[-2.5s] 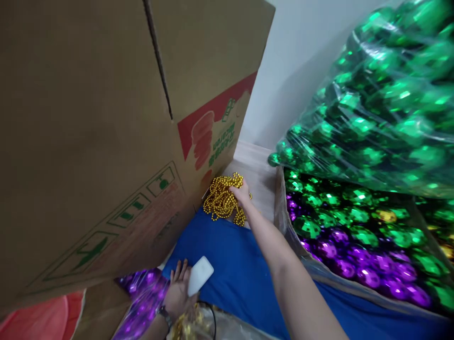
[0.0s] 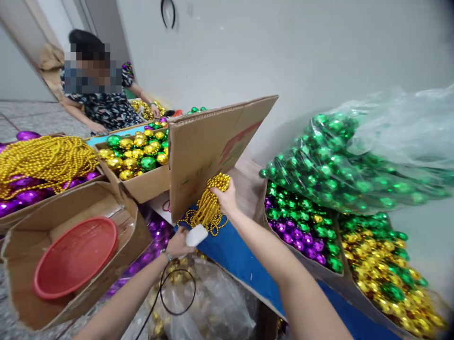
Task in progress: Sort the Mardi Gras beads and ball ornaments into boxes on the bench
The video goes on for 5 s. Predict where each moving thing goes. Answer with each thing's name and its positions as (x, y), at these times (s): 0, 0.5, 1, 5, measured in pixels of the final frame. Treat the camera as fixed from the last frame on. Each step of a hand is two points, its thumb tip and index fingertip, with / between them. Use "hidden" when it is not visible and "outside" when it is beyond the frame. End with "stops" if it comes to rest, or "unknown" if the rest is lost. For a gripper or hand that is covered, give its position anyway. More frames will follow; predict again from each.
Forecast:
white power bank with black cable: (196, 235) (214, 250) hidden hidden
shallow taped cardboard tray: (75, 255) (75, 255) (75, 255) (264, 267)
left hand: (194, 249)/(191, 238) (207, 261)/(207, 246) unknown
right hand: (212, 188)/(220, 177) (209, 201)/(212, 194) (225, 187)/(223, 182) (309, 313)/(303, 279)

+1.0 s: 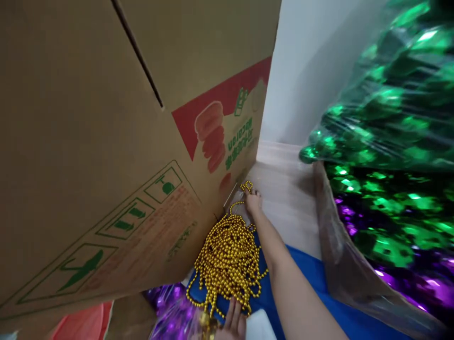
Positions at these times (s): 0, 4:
shallow taped cardboard tray: (128, 319) outside

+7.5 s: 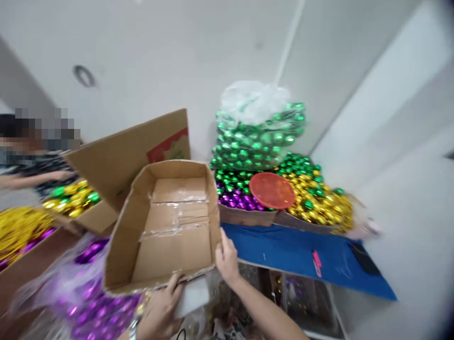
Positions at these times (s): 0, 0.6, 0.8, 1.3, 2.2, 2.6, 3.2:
white power bank with black cable: (192, 297) (159, 313) (179, 291) (202, 244) (190, 230) (184, 221) (180, 228)
shallow taped cardboard tray: (167, 227) (155, 227) (159, 220) (185, 201) (191, 191) (191, 185) (189, 189)
left hand: (174, 315)/(186, 286) (132, 326)/(154, 299) (155, 304)/(169, 283) (189, 254)/(196, 238) (185, 237)/(188, 224) (180, 226)/(181, 216) (177, 233)/(177, 223)
right hand: (222, 245)/(221, 229) (203, 267)/(209, 244) (213, 245)/(215, 225) (223, 212)/(223, 200) (206, 217)/(209, 214) (199, 206)/(204, 206) (195, 205)/(200, 205)

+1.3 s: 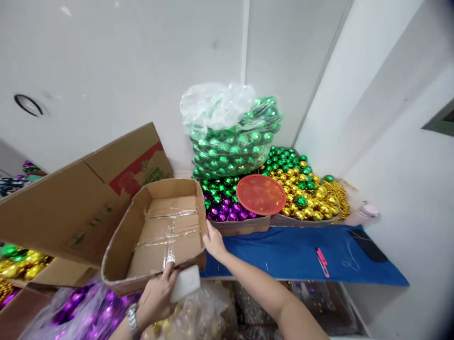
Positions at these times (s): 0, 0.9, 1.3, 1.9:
white power bank with black cable: (185, 282) (174, 263) (166, 252) (164, 261)
shallow taped cardboard tray: (160, 231) (171, 214) (170, 208) (168, 212)
left hand: (169, 301)/(177, 276) (168, 273)/(171, 256) (161, 260)/(162, 247) (160, 269)/(159, 256)
right hand: (206, 234)/(205, 219) (189, 242)/(194, 237) (181, 231)/(187, 228) (176, 231)/(182, 229)

